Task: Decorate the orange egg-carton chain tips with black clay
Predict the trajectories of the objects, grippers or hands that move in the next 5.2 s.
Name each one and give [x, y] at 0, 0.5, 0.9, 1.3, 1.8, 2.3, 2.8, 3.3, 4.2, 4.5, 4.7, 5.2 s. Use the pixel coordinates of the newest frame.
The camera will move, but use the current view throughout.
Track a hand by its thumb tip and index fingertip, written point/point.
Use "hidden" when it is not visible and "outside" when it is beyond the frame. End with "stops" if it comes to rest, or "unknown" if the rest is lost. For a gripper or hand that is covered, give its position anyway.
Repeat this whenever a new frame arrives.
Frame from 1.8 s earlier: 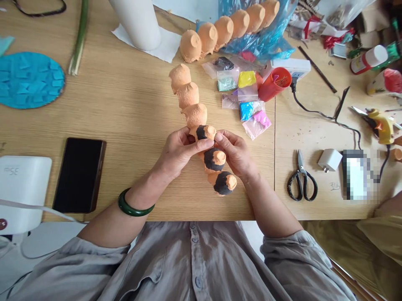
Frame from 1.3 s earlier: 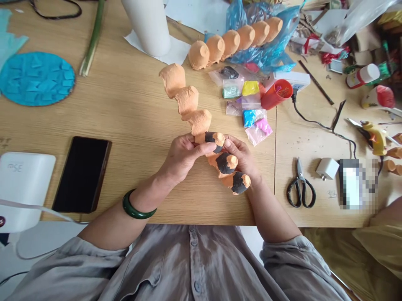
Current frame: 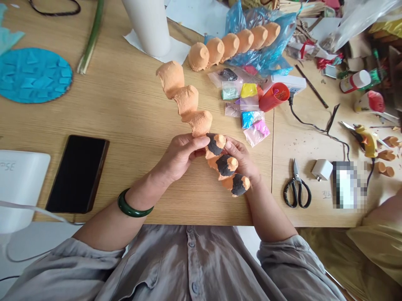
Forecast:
orange egg-carton strip with black clay rings: [208, 135] [208, 131] [208, 133] [208, 132] [210, 133] [210, 134] [211, 125] [216, 129] [218, 135] stops
left hand: [213, 134]/[211, 148] [224, 147]/[217, 144] [206, 132]/[209, 149] [209, 132]/[211, 144] [212, 134]/[211, 145] [216, 143]/[213, 143] [217, 143]/[210, 121] [220, 151]/[203, 116] [228, 153]/[214, 155] [226, 151]/[213, 157] [227, 149]/[219, 156] [226, 146]/[214, 159]
right hand: [222, 140]/[216, 145] [221, 143]/[219, 148] [223, 143]/[220, 149] [219, 143]/[216, 147] [220, 142]/[216, 150] [219, 141]/[217, 150] [224, 135]/[219, 142] [229, 147]/[216, 145] [228, 140]/[227, 156] [229, 141]/[228, 155] [229, 139]/[229, 155] [227, 144]/[226, 157]

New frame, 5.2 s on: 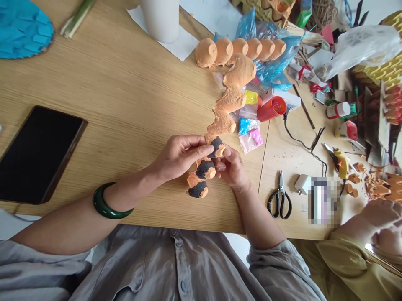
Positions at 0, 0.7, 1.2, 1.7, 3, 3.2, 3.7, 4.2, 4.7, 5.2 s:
orange egg-carton strip with black clay rings: [217, 137] [216, 139] [215, 137] [207, 139] [206, 132] stops
small piece of black clay: hidden hidden hidden hidden [231, 144] [230, 141] [222, 148] [217, 152] stops
left hand: [223, 148]/[207, 160] [218, 138]/[212, 154] [220, 139]/[211, 152] [212, 137]/[200, 148] [207, 137]/[208, 133] [206, 143]/[208, 139] [209, 140]/[213, 136] [217, 151]/[215, 155] [216, 150]/[215, 153] [215, 149]/[215, 153]
right hand: [224, 146]/[219, 159] [218, 150]/[211, 156] [215, 152]/[210, 158] [216, 150]/[212, 161] [225, 144]/[227, 135] [226, 137]/[226, 135] [226, 140]/[212, 151] [223, 144]/[215, 166] [219, 145]/[213, 157] [218, 146]/[214, 158]

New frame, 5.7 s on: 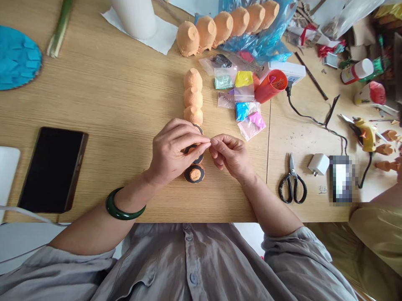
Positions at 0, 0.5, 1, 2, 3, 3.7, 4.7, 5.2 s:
orange egg-carton strip with black clay rings: [193, 123] [193, 123] [193, 123] [202, 121] [206, 123] [210, 124] [208, 125] [206, 126]
left hand: [210, 140]/[210, 145] [204, 133]/[207, 136] [208, 138]/[206, 147] [199, 133]/[186, 108] [213, 139]/[204, 129] [214, 141]/[207, 132] [204, 146]/[208, 134] [206, 146]/[207, 135]
right hand: [209, 137]/[211, 149] [215, 136]/[213, 132] [207, 146]/[205, 139] [213, 134]/[213, 136] [210, 147]/[204, 145] [214, 147]/[207, 143] [211, 148]/[205, 148] [211, 147]/[208, 150]

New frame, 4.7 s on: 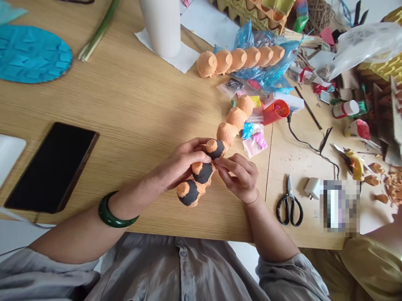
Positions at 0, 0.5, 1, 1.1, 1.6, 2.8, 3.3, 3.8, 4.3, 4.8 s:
left hand: [213, 160]/[216, 149] [214, 161]/[216, 150] [216, 160]/[214, 148] [217, 160]/[214, 150] [215, 160]/[210, 147] [217, 161]/[217, 142] [214, 155]/[216, 139] [215, 158]/[216, 141] [218, 163]/[216, 142] [214, 154]/[215, 138]
right hand: [218, 162]/[213, 162] [218, 162]/[216, 164] [216, 164]/[219, 161] [216, 164]/[219, 159] [214, 161]/[217, 158] [210, 169]/[219, 164] [219, 162]/[220, 161] [217, 161]/[220, 162] [213, 164]/[217, 164] [221, 159]/[221, 160]

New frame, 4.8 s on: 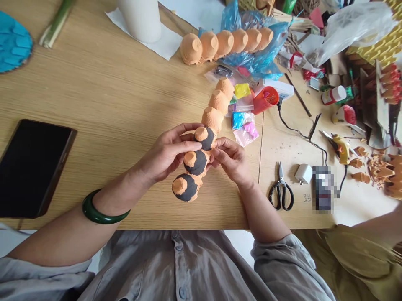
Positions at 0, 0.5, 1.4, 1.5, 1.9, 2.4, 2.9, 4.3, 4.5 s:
left hand: [204, 144]/[204, 128] [205, 148]/[205, 131] [210, 149]/[208, 132] [211, 151]/[208, 133] [210, 144]/[208, 132] [209, 142]/[208, 133] [203, 137]/[200, 123] unknown
right hand: [211, 149]/[212, 151] [206, 156]/[213, 155] [200, 156]/[211, 158] [199, 156]/[212, 159] [204, 153]/[212, 160] [217, 145]/[215, 156] [221, 139]/[218, 140] [217, 135]/[213, 145] [228, 129]/[222, 137]

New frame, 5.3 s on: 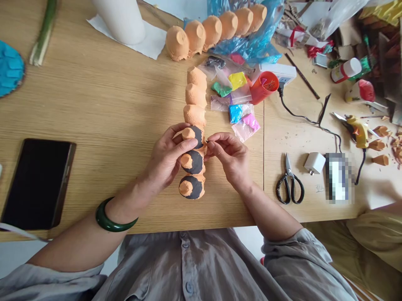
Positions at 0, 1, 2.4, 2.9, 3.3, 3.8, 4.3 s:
left hand: [200, 140]/[189, 127] [206, 143]/[191, 129] [208, 145]/[197, 136] [203, 142]/[193, 136] [200, 128]/[193, 138] [199, 129]/[185, 126] [205, 134]/[193, 132]
right hand: [207, 140]/[210, 140] [206, 145]/[207, 147] [205, 151]/[200, 152] [204, 152]/[201, 155] [218, 136]/[216, 142] [204, 140]/[203, 144] [199, 147]/[204, 155]

